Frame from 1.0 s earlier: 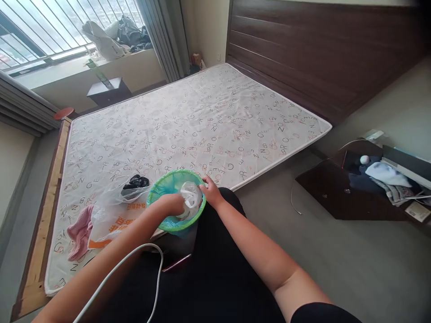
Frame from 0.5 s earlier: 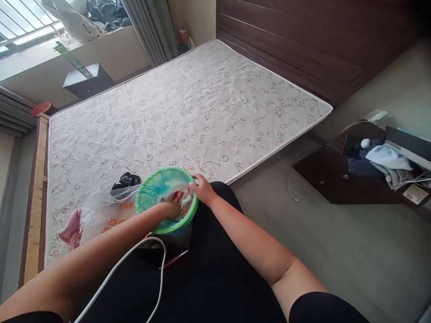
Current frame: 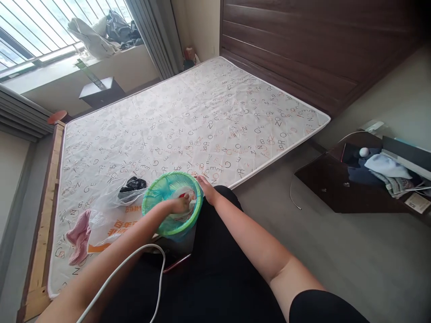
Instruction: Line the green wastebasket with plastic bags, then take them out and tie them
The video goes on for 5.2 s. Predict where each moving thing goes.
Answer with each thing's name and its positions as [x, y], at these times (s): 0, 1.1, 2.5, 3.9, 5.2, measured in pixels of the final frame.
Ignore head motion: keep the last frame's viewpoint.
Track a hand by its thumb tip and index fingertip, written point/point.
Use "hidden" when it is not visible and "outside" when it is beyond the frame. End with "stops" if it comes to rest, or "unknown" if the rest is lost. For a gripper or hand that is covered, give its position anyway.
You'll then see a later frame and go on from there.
green mesh wastebasket: [172, 206] [171, 206] [181, 220] [164, 210] [164, 210]
blue drawstring plastic bag: [166, 197] [167, 204] [175, 206] [152, 222] [122, 259]
white and red crumpled cloth: hidden [170, 215] [167, 217] [129, 233] hidden
right hand: [195, 178]/[193, 178] [184, 198]/[191, 195] [180, 171]/[181, 166] [179, 222]/[178, 198] outside

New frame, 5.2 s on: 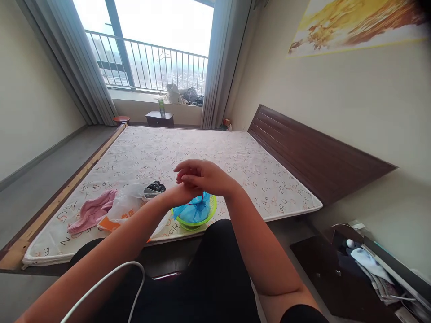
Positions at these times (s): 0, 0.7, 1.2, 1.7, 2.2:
left hand: [206, 185]/[201, 190] [196, 179]/[198, 187] [199, 196]/[195, 198] [187, 192]/[187, 194] [187, 193]/[188, 193]
right hand: [185, 175]/[178, 170] [206, 184]/[204, 186] [204, 187]/[198, 187] [193, 192]/[191, 193] [197, 186]/[198, 189]

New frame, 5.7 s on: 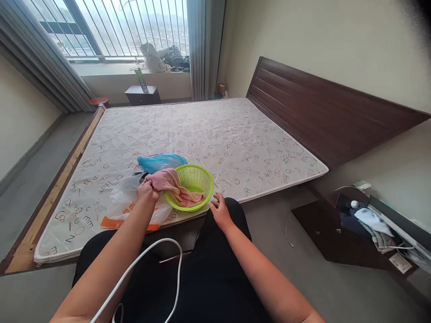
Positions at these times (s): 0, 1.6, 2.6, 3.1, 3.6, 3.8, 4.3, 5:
pink towel: [172, 184] hidden [154, 185] [118, 198] [85, 210] stops
white plastic bag with orange print: [131, 205] [131, 205] [131, 205] [131, 205] [96, 236] [101, 220] [200, 180] [201, 177]

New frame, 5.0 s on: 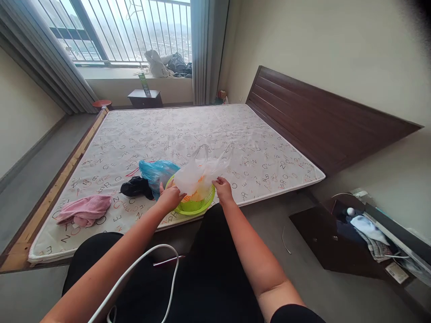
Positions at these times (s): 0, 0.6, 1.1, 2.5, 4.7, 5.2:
white plastic bag with orange print: [199, 180] [196, 188] [194, 187] [188, 191] [190, 185] [181, 191]
left hand: [183, 195]/[182, 195] [180, 193]/[184, 189] [192, 180]/[185, 161] [166, 189]/[162, 184] [165, 196]/[171, 193] [176, 191]/[166, 181]
right hand: [212, 180]/[214, 178] [214, 184]/[215, 181] [203, 178]/[201, 166] [203, 180]/[200, 179] [215, 192]/[213, 192] [190, 200]/[190, 184]

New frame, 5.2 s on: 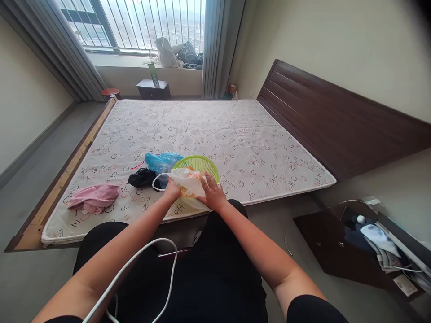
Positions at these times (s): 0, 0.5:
white plastic bag with orange print: [189, 186] [196, 202]
left hand: [184, 186]/[174, 174] [182, 208]/[183, 194]
right hand: [198, 196]/[199, 179] [223, 182]/[221, 184]

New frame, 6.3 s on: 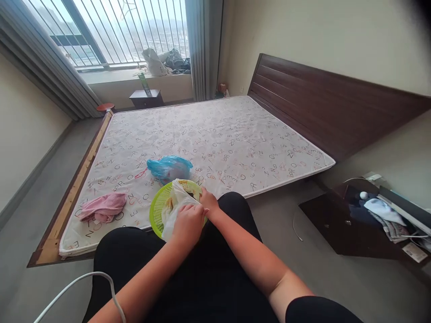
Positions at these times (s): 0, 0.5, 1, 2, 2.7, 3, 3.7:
green mesh wastebasket: [172, 207] [180, 187] stops
white plastic bag with orange print: [179, 205] [174, 203] [183, 198] [187, 196] [186, 194] stops
black crumpled cloth: [190, 194] [185, 202] [186, 196] [192, 193] hidden hidden hidden
left hand: [205, 209]/[201, 214] [138, 187]/[127, 177] [153, 192]/[141, 184] [188, 177]/[185, 184] [187, 181]/[188, 182] [184, 179]/[183, 190] [178, 177]/[182, 176]
right hand: [199, 194]/[199, 193] [205, 186]/[204, 182] [211, 174]/[211, 178] [181, 171]/[186, 168] [184, 174]/[179, 174] [180, 179]/[178, 172] [185, 186]/[186, 183]

